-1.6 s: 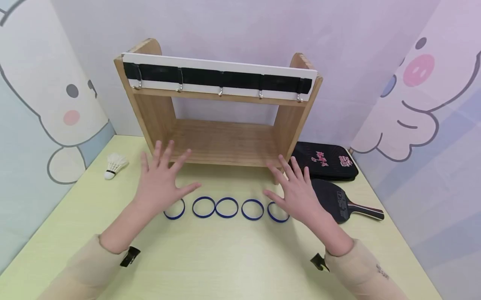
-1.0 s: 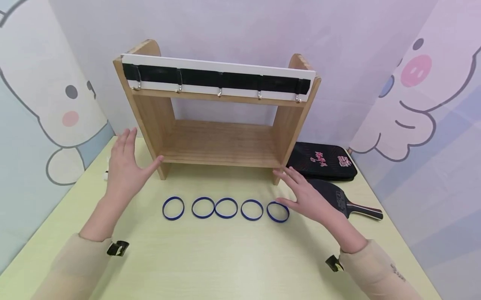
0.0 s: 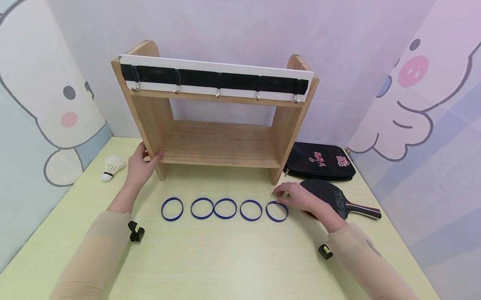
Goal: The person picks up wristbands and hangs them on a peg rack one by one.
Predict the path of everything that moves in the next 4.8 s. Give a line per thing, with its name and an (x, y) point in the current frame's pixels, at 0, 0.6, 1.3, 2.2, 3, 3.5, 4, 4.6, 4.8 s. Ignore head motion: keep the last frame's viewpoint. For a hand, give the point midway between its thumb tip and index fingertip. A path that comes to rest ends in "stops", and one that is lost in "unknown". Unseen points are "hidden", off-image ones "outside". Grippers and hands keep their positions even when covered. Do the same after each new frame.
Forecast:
blue wristband: (277, 212) (277, 211) (270, 202) (218, 176) (157, 131) (140, 102) stops
right hand: (276, 200) (276, 204) (273, 196) (230, 172) (174, 130) (155, 110) (153, 108) (162, 127) (171, 135)

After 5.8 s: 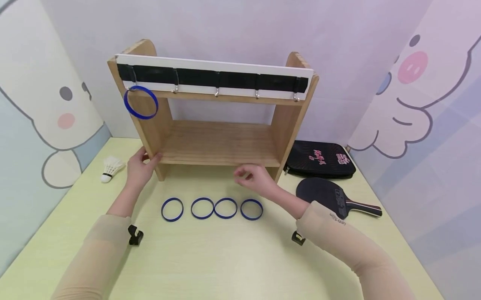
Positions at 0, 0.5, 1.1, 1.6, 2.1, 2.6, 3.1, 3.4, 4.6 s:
blue wristband: (252, 209) (252, 209) (252, 209) (253, 202) (242, 199) (230, 189) (220, 176) (215, 165) (180, 100)
right hand: (234, 180) (248, 196) (251, 202) (252, 196) (242, 193) (230, 183) (227, 169) (223, 157) (195, 102)

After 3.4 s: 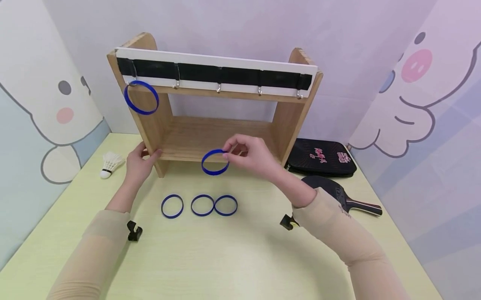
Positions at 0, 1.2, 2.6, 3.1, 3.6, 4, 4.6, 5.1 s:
blue wristband: (216, 163) (181, 96) stops
right hand: (224, 155) (197, 98) (208, 115) (218, 142) (220, 177) (226, 194) (229, 200) (231, 204)

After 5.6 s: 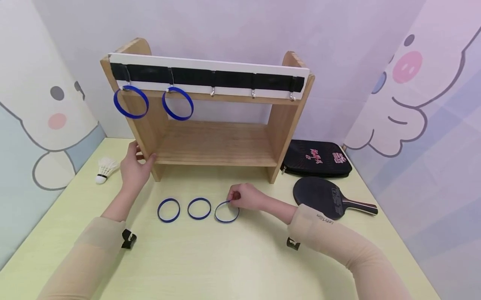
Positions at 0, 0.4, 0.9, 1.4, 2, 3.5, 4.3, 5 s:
blue wristband: (227, 212) (231, 210) (231, 197) (231, 174) (229, 142) (218, 106) (212, 106) (212, 106)
right hand: (229, 205) (231, 203) (232, 190) (238, 167) (242, 135) (232, 107) (232, 132) (211, 185)

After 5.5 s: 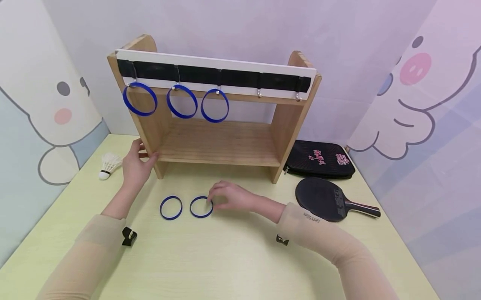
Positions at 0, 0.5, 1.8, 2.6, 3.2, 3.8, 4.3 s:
blue wristband: (201, 207) (201, 207) (210, 202) (229, 198) (248, 177) (266, 137) (270, 110)
right hand: (210, 208) (208, 217) (217, 209) (231, 194) (254, 167) (277, 124) (279, 93)

